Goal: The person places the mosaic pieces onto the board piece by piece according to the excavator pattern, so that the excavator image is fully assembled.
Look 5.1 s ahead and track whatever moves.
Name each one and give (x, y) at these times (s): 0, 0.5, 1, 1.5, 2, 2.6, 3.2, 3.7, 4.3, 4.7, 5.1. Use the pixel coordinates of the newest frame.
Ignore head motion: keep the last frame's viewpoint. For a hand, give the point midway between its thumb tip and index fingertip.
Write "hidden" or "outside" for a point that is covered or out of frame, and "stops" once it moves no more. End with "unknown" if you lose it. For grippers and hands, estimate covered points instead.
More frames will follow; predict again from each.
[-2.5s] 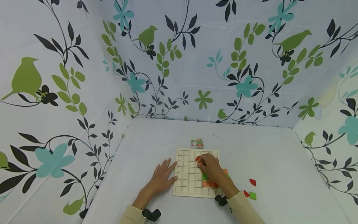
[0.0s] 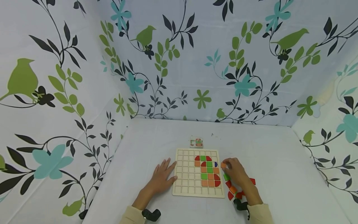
orange square tile: (223, 166) (223, 166) (223, 163) (203, 166) (197, 168) stops
green square tile: (226, 177) (226, 177) (226, 177) (226, 177) (226, 177) (226, 177) (227, 176) (228, 175) (229, 174) (229, 172) (224, 165)
right hand: (220, 165) (219, 165) (218, 162) (200, 165) (192, 171) (193, 170) (204, 168) (222, 174) (224, 174) (224, 172) (218, 165)

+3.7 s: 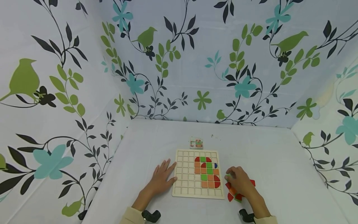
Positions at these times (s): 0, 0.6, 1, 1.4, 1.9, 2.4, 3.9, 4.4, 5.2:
green square tile: (228, 176) (229, 175) (229, 173) (224, 166) (204, 173) (198, 176) stops
right hand: (222, 175) (224, 175) (224, 173) (218, 166) (199, 174) (193, 179) (206, 175) (210, 175) (193, 177)

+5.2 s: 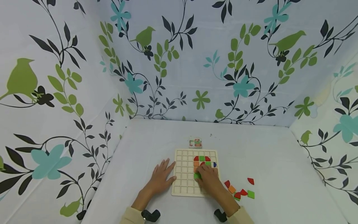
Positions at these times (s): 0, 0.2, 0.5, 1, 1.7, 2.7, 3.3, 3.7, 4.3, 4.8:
green square tile: (197, 176) (198, 175) (211, 169) (225, 168) (232, 169) stops
red quarter-circle tile: (227, 184) (227, 184) (227, 184) (227, 184) (227, 184) (227, 184) (227, 178) stops
right hand: (192, 176) (193, 176) (206, 169) (222, 167) (247, 170) (223, 183) (222, 178) stops

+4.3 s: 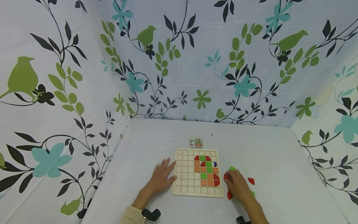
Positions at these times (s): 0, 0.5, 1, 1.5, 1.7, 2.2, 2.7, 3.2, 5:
red quarter-circle tile: (227, 177) (226, 177) (226, 177) (215, 171) (204, 172) (197, 177) stops
right hand: (222, 178) (222, 177) (222, 176) (211, 170) (200, 173) (193, 178) (193, 177) (193, 176) (246, 178)

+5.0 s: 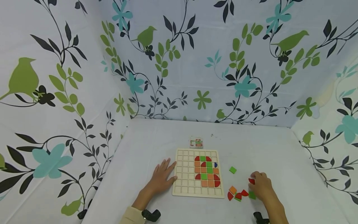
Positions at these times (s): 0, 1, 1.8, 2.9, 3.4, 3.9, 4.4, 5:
green square tile: (233, 170) (233, 170) (233, 170) (233, 169) (233, 168) (226, 161) (198, 160) (191, 164)
red quarter-circle tile: (252, 181) (225, 174) (198, 181) stops
right hand: (247, 179) (221, 175) (193, 183) (229, 168) (228, 168) (221, 161) (193, 160) (186, 165)

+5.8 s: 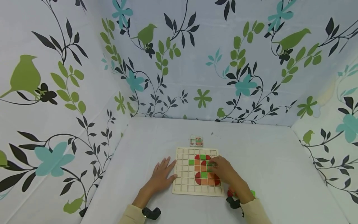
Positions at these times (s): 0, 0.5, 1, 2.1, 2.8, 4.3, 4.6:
green square tile: (253, 193) (252, 191) (251, 190) (229, 165) (190, 158) (186, 162) (186, 162)
right hand: (205, 166) (237, 183) (244, 190) (225, 165) (186, 158) (200, 164) (229, 180)

